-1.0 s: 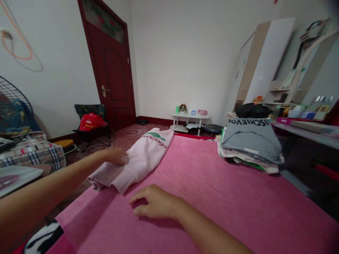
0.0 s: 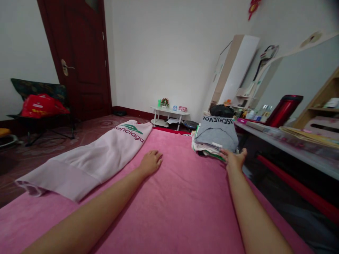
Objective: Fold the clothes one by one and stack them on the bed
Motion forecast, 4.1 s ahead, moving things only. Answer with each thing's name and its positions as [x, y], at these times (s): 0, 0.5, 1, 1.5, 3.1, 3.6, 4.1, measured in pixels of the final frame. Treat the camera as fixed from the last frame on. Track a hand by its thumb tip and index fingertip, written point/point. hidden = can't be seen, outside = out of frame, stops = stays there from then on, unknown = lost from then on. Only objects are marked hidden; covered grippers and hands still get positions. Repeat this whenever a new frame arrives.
gray lettered T-shirt: [217, 134] [217, 133] [215, 134] [159, 178] [163, 179] [161, 174] [155, 163]
left hand: [162, 159]/[163, 154] [161, 161]/[162, 155] [161, 162]/[163, 156] [160, 153]/[158, 147] [145, 177]/[152, 160] [151, 131]/[147, 133] [117, 99]/[110, 99]
right hand: [223, 148]/[242, 145] [233, 148]/[240, 147] [224, 142]/[231, 144] [171, 151]/[165, 143] [180, 174]/[174, 159] [195, 161]/[190, 153] [192, 148]/[189, 146]

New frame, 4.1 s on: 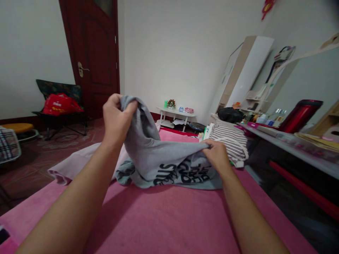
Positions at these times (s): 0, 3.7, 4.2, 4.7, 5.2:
gray lettered T-shirt: [167, 162] [124, 135] [128, 139] stops
black and white striped shirt: [230, 140] [230, 140] [230, 140] [223, 139] [139, 195]
left hand: [138, 102]/[132, 103] [119, 135]/[122, 126] [125, 149]/[128, 140] [124, 149]/[127, 141] [150, 165]/[155, 152]
right hand: [202, 151]/[200, 149] [203, 143]/[204, 138] unknown

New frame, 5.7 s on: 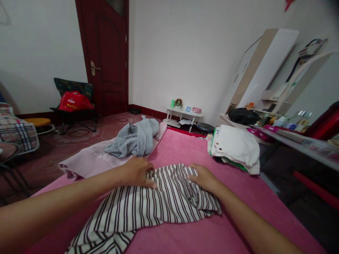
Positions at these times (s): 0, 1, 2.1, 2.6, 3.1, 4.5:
black and white striped shirt: [154, 199] [174, 207] [168, 212] [144, 125] [142, 137] [142, 137]
white buttoned shirt: [237, 146] [237, 146] [237, 146] [237, 146] hidden [197, 160]
left hand: [156, 188]/[153, 171] [152, 206]/[153, 209] unknown
right hand: [189, 175]/[187, 172] [216, 181]/[212, 179] [223, 206]/[214, 206] [219, 137]/[221, 131] unknown

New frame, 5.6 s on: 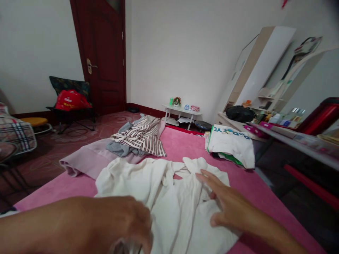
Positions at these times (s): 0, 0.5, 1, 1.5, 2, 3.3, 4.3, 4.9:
white buttoned shirt: [169, 201] [165, 210] [148, 162] [162, 122] stops
white Popeye T-shirt: [232, 143] [232, 143] [232, 143] [232, 143] [221, 135] [165, 150] [159, 176] [188, 176]
right hand: [216, 219]/[200, 175] [196, 193]/[192, 184] [194, 144]/[191, 143] [229, 148]/[232, 139] [233, 149]/[234, 151] [245, 149]/[248, 150] [185, 182]/[185, 177] [224, 153]/[232, 157]

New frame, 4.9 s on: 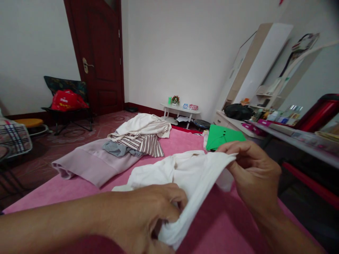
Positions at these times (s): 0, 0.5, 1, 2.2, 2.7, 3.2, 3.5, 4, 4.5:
white Popeye T-shirt: [180, 180] [179, 154] [168, 198] [133, 142] [125, 138] stops
green buttoned shirt: [225, 137] [225, 137] [225, 137] [225, 137] [225, 137] [226, 138] [224, 138] [146, 199] [159, 205]
left hand: outside/[162, 242] [126, 124]/[116, 115] [116, 243]/[147, 205] [141, 139]/[144, 130] [133, 135]/[133, 130] [132, 140]/[133, 130] [115, 132]/[121, 134] [152, 157]/[159, 144] [139, 211]/[156, 184]

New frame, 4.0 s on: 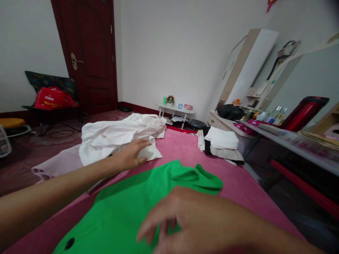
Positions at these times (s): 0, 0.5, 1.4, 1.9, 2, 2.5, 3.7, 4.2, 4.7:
green buttoned shirt: [138, 205] [151, 210] [167, 176] [166, 176] [166, 176] [163, 176] [170, 179] [154, 197] [168, 217]
left hand: [146, 158]/[153, 145] [131, 217]/[150, 187] [150, 184]/[156, 176] [152, 176]/[152, 167] [151, 174]/[151, 168] [156, 173]/[157, 166] [143, 176]/[145, 176] unknown
right hand: [156, 243]/[143, 235] [189, 184]/[182, 180] [197, 181]/[190, 181] [182, 177]/[177, 175] [178, 178]/[173, 175] [171, 176]/[168, 164] [234, 158]/[227, 152] [213, 188]/[208, 167] [213, 208]/[194, 191]

